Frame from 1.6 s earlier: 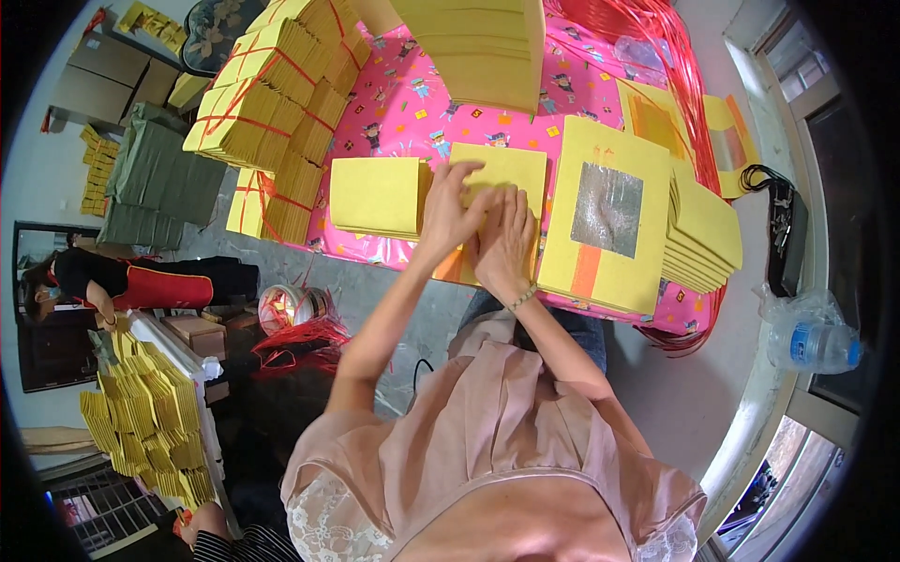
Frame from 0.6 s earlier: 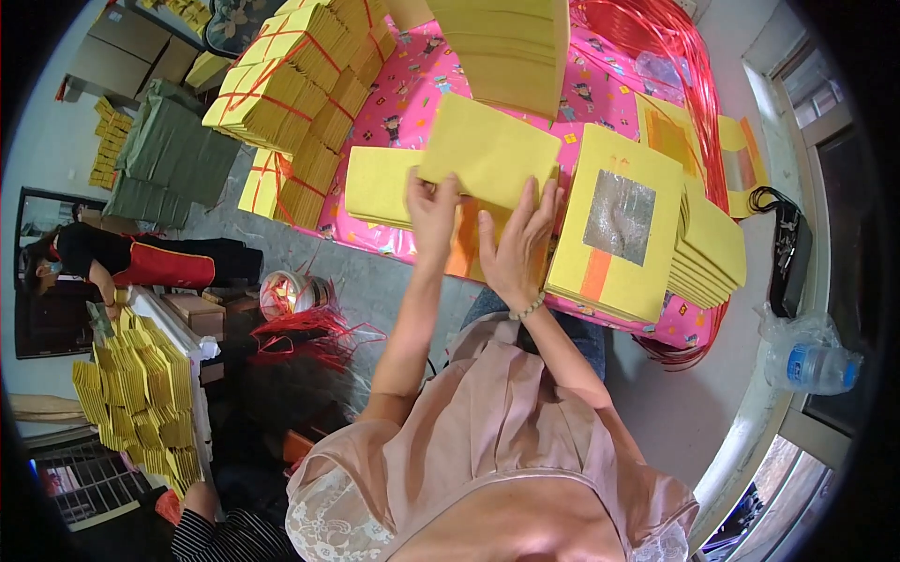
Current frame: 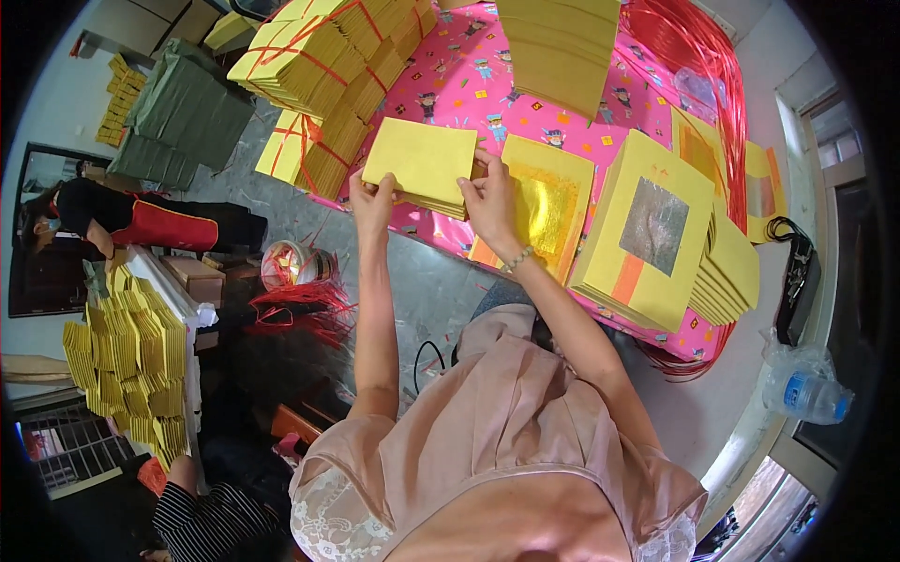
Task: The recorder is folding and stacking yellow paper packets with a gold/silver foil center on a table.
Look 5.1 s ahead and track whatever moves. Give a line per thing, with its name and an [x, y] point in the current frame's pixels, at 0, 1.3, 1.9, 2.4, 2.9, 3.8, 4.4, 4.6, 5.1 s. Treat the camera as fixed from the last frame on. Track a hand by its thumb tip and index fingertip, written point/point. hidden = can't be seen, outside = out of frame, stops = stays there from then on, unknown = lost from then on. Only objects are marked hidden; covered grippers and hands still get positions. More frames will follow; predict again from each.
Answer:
yellow paper packet with gold foil: [537, 205] [537, 205] [537, 205] [537, 205] [546, 218] [566, 211] [594, 184] [580, 170] [572, 162]
left hand: [388, 172]/[375, 166] [401, 183]/[376, 169] [436, 182]/[425, 154] [442, 177]/[422, 149] [477, 256]/[478, 230] [493, 255]/[507, 234] [520, 177]/[526, 157] [521, 163]/[528, 145] [532, 158]/[543, 146]
right hand: [460, 182]/[475, 154] [465, 190]/[482, 161] [485, 211]/[498, 184] [512, 274]/[518, 249] [516, 261]/[520, 254] [517, 256]/[521, 248] [505, 234]/[526, 197] [502, 221]/[529, 179] [503, 198]/[531, 169]

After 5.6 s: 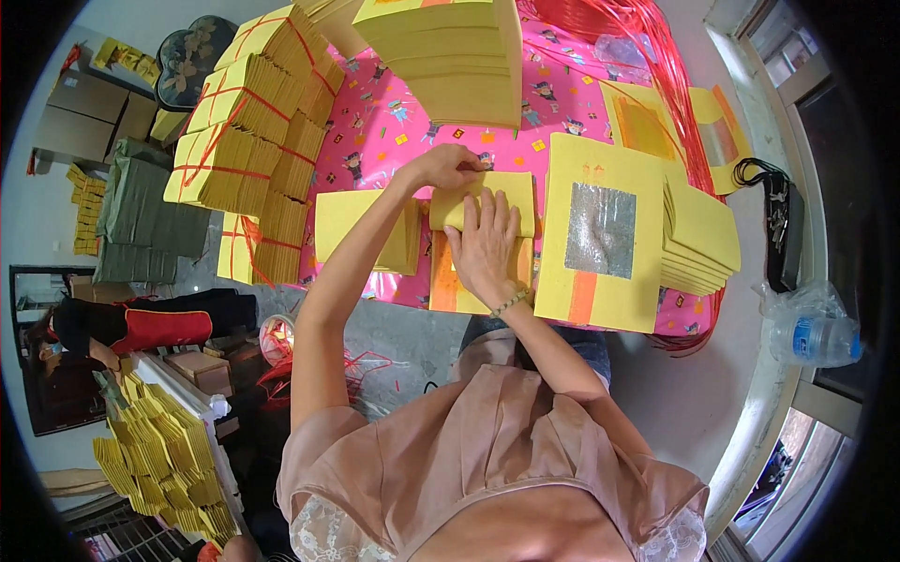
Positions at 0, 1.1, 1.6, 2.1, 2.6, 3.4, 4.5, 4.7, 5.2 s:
yellow paper packet with gold foil: [482, 202] [484, 203] [484, 203] [486, 204] [484, 202] [483, 203] [484, 198] [484, 195] [429, 222]
left hand: [473, 178]/[481, 169] [483, 182]/[478, 172] [481, 180]/[477, 170] [483, 181]/[478, 170] [482, 183]/[479, 170] [480, 181]/[477, 169] [459, 225]/[433, 219] [460, 210]/[449, 205] [390, 255]/[376, 245]
right hand: [451, 227]/[472, 196] [452, 227]/[473, 198] [441, 254]/[463, 208] [422, 261]/[443, 210] [452, 268]/[496, 222] [463, 267]/[511, 227] [479, 235]/[501, 201] [477, 234]/[500, 200] [464, 245]/[512, 205]

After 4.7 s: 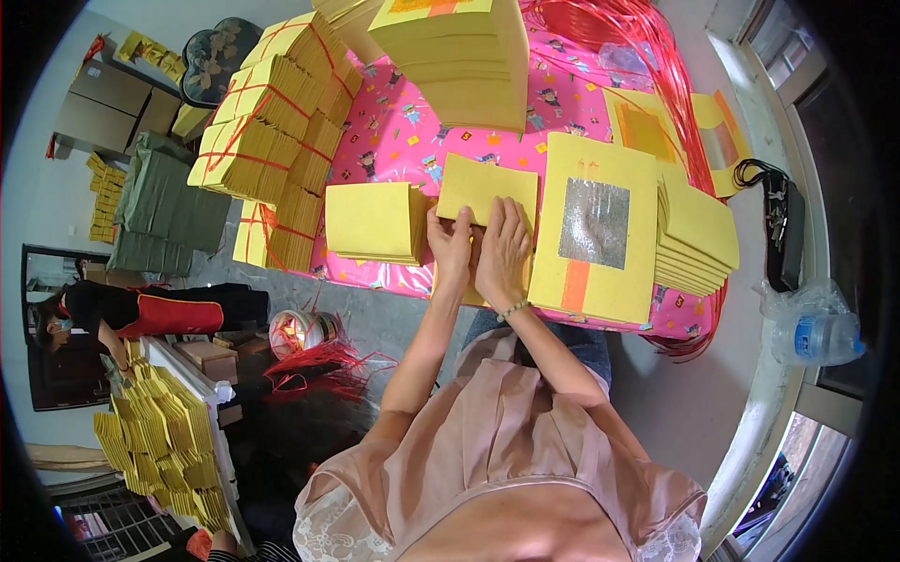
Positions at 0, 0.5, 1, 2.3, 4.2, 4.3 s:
yellow paper packet with gold foil: [488, 194] [430, 214] [361, 222] [381, 224] [373, 217] [373, 217]
yellow paper packet with gold foil: hidden [445, 260] [445, 260] [445, 260] [460, 250] [460, 250]
left hand: [465, 208]/[456, 203] [396, 245]/[384, 235] [336, 242]/[330, 230] [360, 236]/[337, 222] [448, 296]/[447, 278] [447, 295]/[447, 277]
right hand: [481, 232]/[504, 200] [466, 236]/[511, 201] [402, 227]/[415, 204] [415, 232]/[432, 195] [478, 294]/[477, 287] [478, 293]/[477, 287]

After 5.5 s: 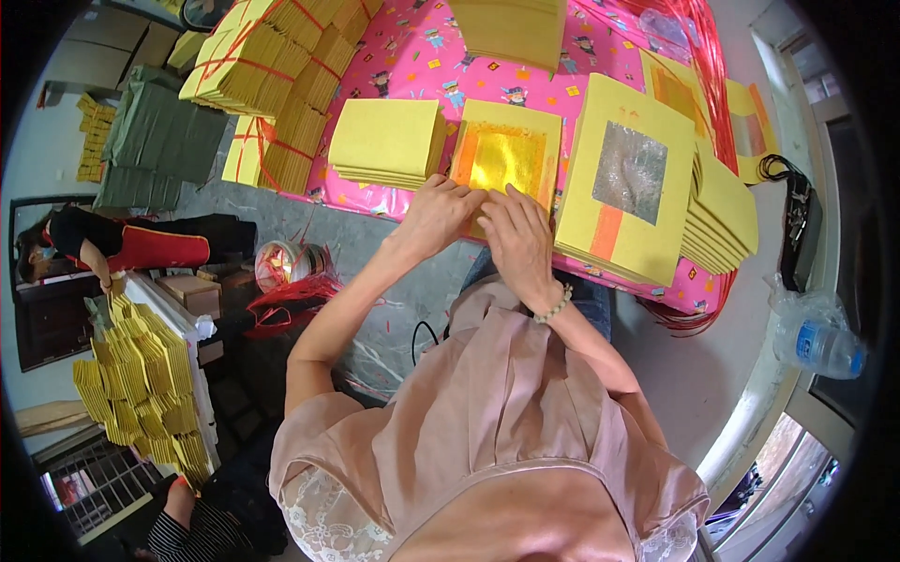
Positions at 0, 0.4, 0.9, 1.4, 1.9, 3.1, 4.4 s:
left hand: [465, 216]/[478, 198] [473, 165]/[478, 150] [485, 134]/[491, 131] [487, 125]/[498, 105] [494, 117]/[502, 109] [506, 122]/[503, 109] [505, 125]/[505, 108]
right hand: [484, 221]/[489, 207] [477, 233]/[471, 206] [466, 186]/[484, 143] [470, 166]/[493, 132] [470, 162]/[495, 129] [472, 161]/[497, 130] [470, 184]/[518, 145]

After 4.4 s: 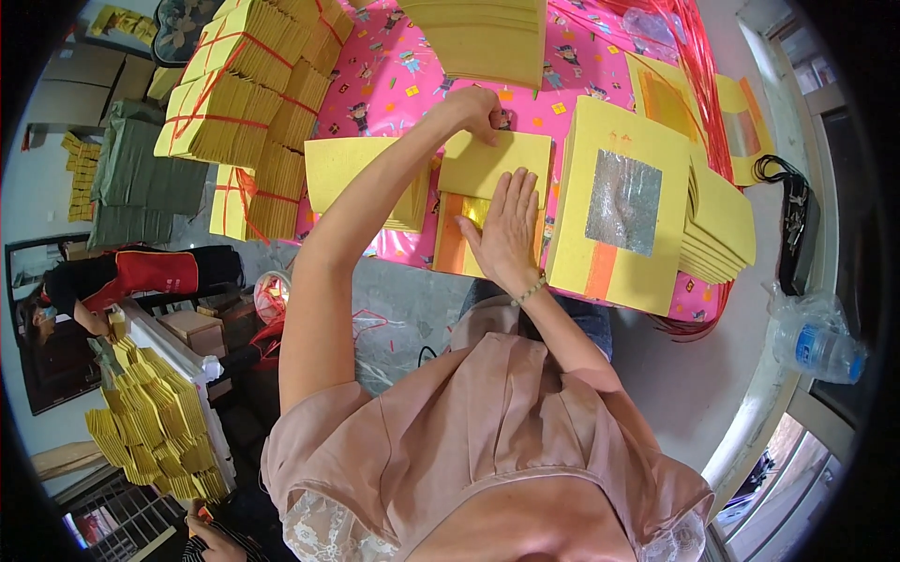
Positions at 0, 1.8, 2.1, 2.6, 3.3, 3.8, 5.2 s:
yellow paper packet with gold foil: [494, 167] [504, 158] [501, 155] [398, 213] [366, 182] [368, 187] [364, 178]
left hand: [491, 148]/[490, 129] [469, 173]/[466, 172] [451, 185]/[448, 174] [363, 240]/[353, 217] [345, 191]/[328, 184] [352, 194]/[327, 183] [380, 187]/[364, 164]
right hand: [460, 217]/[506, 172] [485, 227]/[513, 181] [474, 225]/[523, 181] [454, 220]/[466, 194] [411, 174]/[423, 165] [408, 183]/[430, 170] [480, 266]/[480, 251]

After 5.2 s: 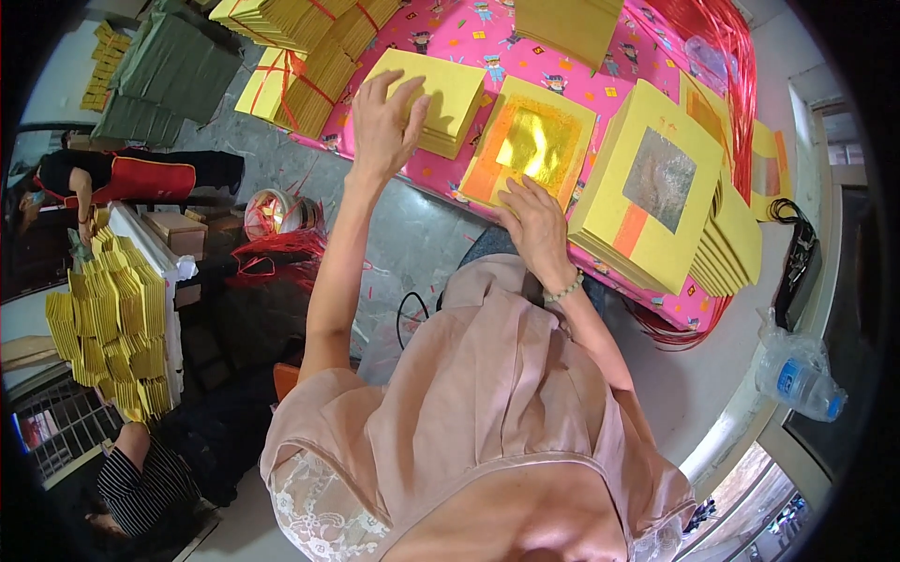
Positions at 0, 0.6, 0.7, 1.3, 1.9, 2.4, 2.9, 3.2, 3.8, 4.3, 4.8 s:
yellow paper packet with gold foil: [529, 146] [533, 147] [533, 148] [535, 147] [548, 139] [552, 129] [542, 118] stops
left hand: [431, 103]/[419, 78] [465, 191]/[466, 176] [465, 189]/[465, 174] [472, 192]/[469, 177] [485, 169]/[503, 158] [503, 134]/[508, 119] [505, 117]/[512, 109] [509, 111]/[526, 88] [523, 107]/[532, 91] [529, 103]/[530, 93] [531, 103]/[530, 93]
right hand: [502, 210]/[505, 196] [505, 203]/[506, 194] [506, 202]/[506, 194] [502, 201]/[506, 194] [504, 176]/[515, 178] [494, 194]/[498, 169] [494, 164]/[518, 122] [500, 147]/[523, 118] [506, 138]/[525, 116] stops

